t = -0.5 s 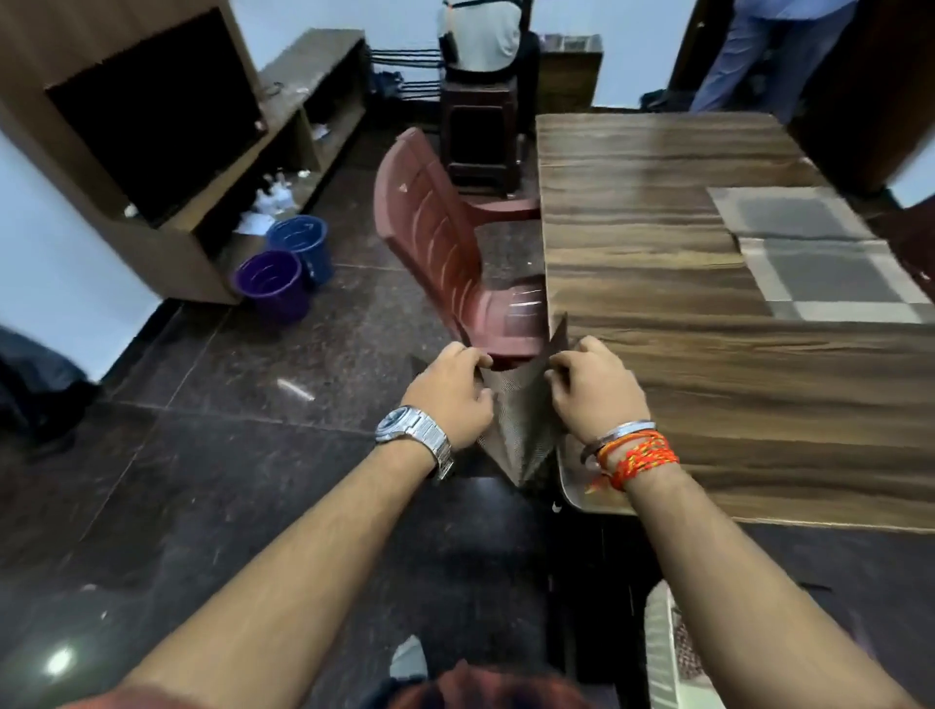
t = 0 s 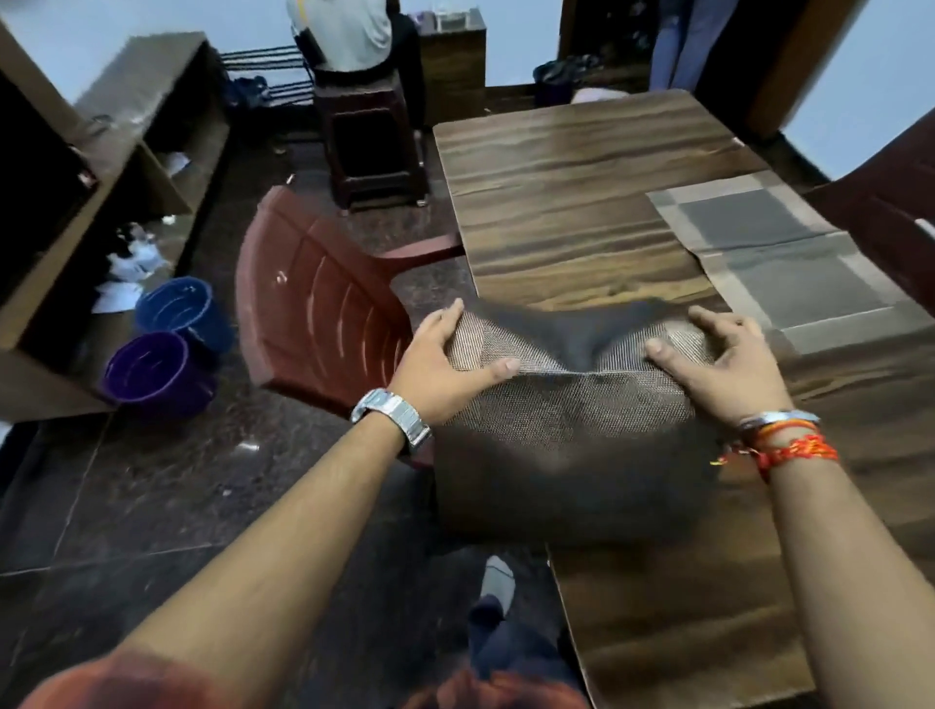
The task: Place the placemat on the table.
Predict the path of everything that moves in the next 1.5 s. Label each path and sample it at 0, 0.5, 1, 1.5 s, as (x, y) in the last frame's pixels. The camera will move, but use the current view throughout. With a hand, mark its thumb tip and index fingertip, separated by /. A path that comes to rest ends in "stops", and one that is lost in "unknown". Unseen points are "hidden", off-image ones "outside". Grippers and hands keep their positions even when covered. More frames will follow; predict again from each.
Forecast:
grey woven placemat: (577, 402) (544, 313) (559, 301) (556, 289)
left hand: (518, 367)/(461, 305) (523, 298)/(491, 271) (536, 301)/(538, 277) (538, 292)/(539, 269)
right hand: (644, 347)/(679, 316) (570, 281)/(595, 248) (542, 292)/(557, 270) (543, 278)/(558, 259)

